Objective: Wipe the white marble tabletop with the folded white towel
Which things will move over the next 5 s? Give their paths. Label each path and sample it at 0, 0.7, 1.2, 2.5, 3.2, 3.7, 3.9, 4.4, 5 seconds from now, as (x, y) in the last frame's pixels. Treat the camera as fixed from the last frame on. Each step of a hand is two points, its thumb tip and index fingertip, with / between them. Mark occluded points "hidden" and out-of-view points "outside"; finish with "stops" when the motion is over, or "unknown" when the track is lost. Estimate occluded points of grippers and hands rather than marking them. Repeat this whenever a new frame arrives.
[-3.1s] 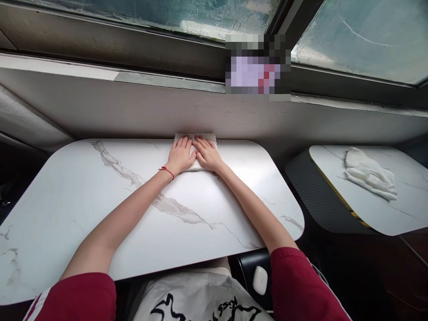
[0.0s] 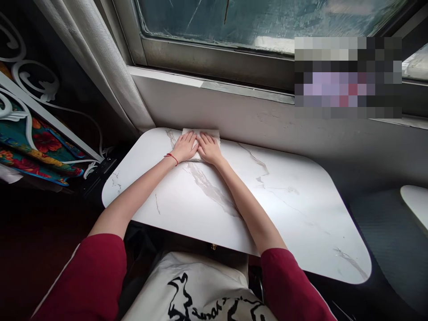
folded white towel: (200, 145) (150, 193) (135, 179) (171, 138) (171, 159) (164, 208) (164, 209) (170, 198) (191, 163)
left hand: (196, 144)/(196, 134) (146, 196)/(146, 179) (131, 179)/(128, 167) (169, 135)/(167, 127) (169, 160)/(168, 148) (159, 210)/(163, 189) (159, 207)/(162, 191) (165, 194)/(166, 176) (188, 158)/(187, 146)
right hand: (198, 146)/(195, 137) (145, 201)/(144, 181) (133, 183)/(128, 169) (172, 137)/(168, 130) (171, 163)/(168, 151) (161, 219)/(158, 197) (163, 217)/(160, 199) (166, 202)/(162, 184) (189, 164)/(185, 153)

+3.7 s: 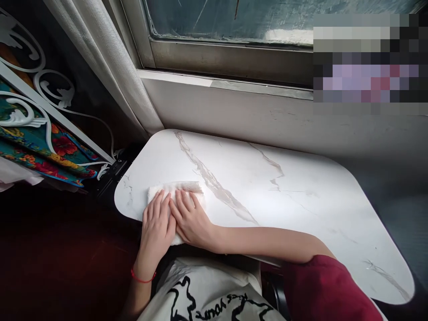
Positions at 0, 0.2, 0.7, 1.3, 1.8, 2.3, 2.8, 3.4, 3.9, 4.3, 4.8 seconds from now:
folded white towel: (175, 210) (175, 211) (180, 201) (201, 165) (208, 149) (210, 143) (209, 143) (208, 171) (211, 215) (214, 211) (224, 176)
left hand: (170, 213)/(173, 191) (170, 209)/(173, 193) (176, 196)/(176, 177) (197, 159)/(196, 147) (204, 143)/(204, 134) (207, 137)/(207, 131) (207, 137)/(207, 131) (204, 165)/(206, 153) (207, 209)/(212, 188) (210, 205)/(214, 185) (222, 168)/(224, 155)
right hand: (172, 221)/(168, 198) (173, 219)/(171, 201) (177, 205)/(172, 186) (198, 166)/(195, 154) (206, 148)/(203, 138) (209, 142)/(205, 133) (209, 142)/(205, 133) (205, 172)/(204, 157) (208, 219)/(204, 196) (211, 217)/(207, 193) (222, 176)/(219, 160)

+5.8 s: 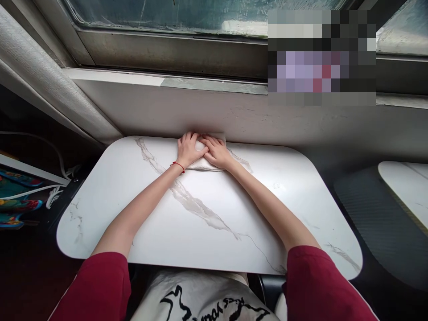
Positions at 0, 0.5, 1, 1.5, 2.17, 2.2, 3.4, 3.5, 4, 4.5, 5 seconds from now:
folded white towel: (203, 152) (205, 151) (209, 175) (237, 226) (242, 173) (242, 170) (246, 162) (251, 168) (284, 222) (293, 221) (285, 174)
left hand: (205, 147)/(200, 138) (205, 146)/(201, 139) (212, 171)/(209, 159) (236, 224)/(242, 199) (243, 171)/(245, 157) (243, 168)/(245, 155) (247, 159)/(247, 148) (252, 165)/(252, 154) (289, 219)/(289, 199) (300, 220)/(304, 202) (285, 169)/(287, 161)
right hand: (205, 153)/(199, 142) (205, 151)/(200, 141) (210, 177)/(206, 161) (235, 233)/(233, 204) (239, 177)/(237, 160) (239, 174)/(237, 158) (246, 165)/(243, 152) (250, 172)/(248, 157) (286, 227)/(287, 204) (294, 226)/(297, 203) (283, 175)/(279, 161)

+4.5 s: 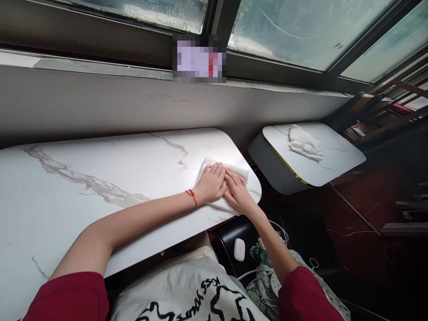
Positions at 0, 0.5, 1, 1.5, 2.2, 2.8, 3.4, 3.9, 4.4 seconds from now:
folded white towel: (221, 185) (211, 152) (208, 143) (214, 141) (218, 143) (239, 173) (236, 178) (206, 150) (192, 141)
left hand: (225, 182)/(225, 168) (209, 148)/(210, 142) (206, 138)/(207, 134) (213, 134)/(212, 131) (218, 140)/(217, 133) (240, 170)/(240, 159) (233, 180)/(235, 167) (206, 149)/(205, 140) (192, 140)/(189, 135)
right hand: (222, 188)/(220, 170) (210, 153)/(206, 143) (208, 143)/(203, 134) (214, 139)/(209, 131) (220, 145)/(215, 137) (241, 175)/(237, 163) (234, 182)/(231, 167) (208, 151)/(203, 142) (195, 140)/(188, 134)

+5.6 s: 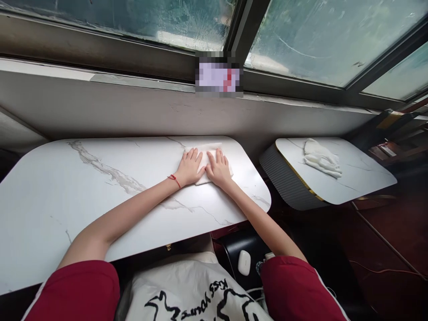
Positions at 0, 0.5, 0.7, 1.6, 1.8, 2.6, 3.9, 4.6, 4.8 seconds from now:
folded white towel: (207, 166) (218, 199) (219, 202) (180, 151) (176, 148) (174, 156) (151, 197) (139, 163) (135, 159)
left hand: (204, 167)/(202, 154) (215, 204)/(215, 185) (215, 208)/(216, 188) (174, 154)/(175, 143) (171, 151)/(171, 140) (170, 160)/(170, 148) (142, 194)/(142, 180) (131, 162)/(130, 153) (127, 157)/(125, 150)
right hand: (207, 165)/(208, 153) (220, 200)/(221, 184) (220, 203)/(222, 186) (178, 152)/(181, 140) (175, 149)/(177, 138) (173, 158)/(176, 146) (148, 201)/(142, 187) (136, 167)/(132, 157) (135, 162)/(128, 153)

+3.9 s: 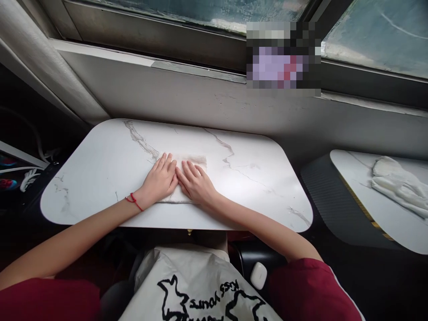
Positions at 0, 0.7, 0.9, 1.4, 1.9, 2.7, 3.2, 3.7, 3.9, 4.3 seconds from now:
folded white towel: (182, 179) (175, 146) (172, 142) (158, 137) (153, 146) (108, 198) (118, 162) (115, 139) (114, 136) (112, 134)
left hand: (175, 175)/(176, 163) (168, 144)/(169, 136) (166, 139)/(165, 132) (154, 135)/(150, 128) (145, 147)/(145, 138) (100, 205)/(103, 186) (107, 159)/(106, 151) (110, 138)/(107, 131) (109, 137)/(105, 130) (110, 137)/(105, 128)
right hand: (179, 183)/(176, 168) (173, 150)/(170, 140) (172, 144)/(167, 136) (161, 137)/(154, 131) (152, 147)/(147, 140) (103, 210)/(98, 194) (110, 163)/(105, 152) (113, 140)/(109, 133) (112, 137)/(108, 131) (113, 134)/(107, 129)

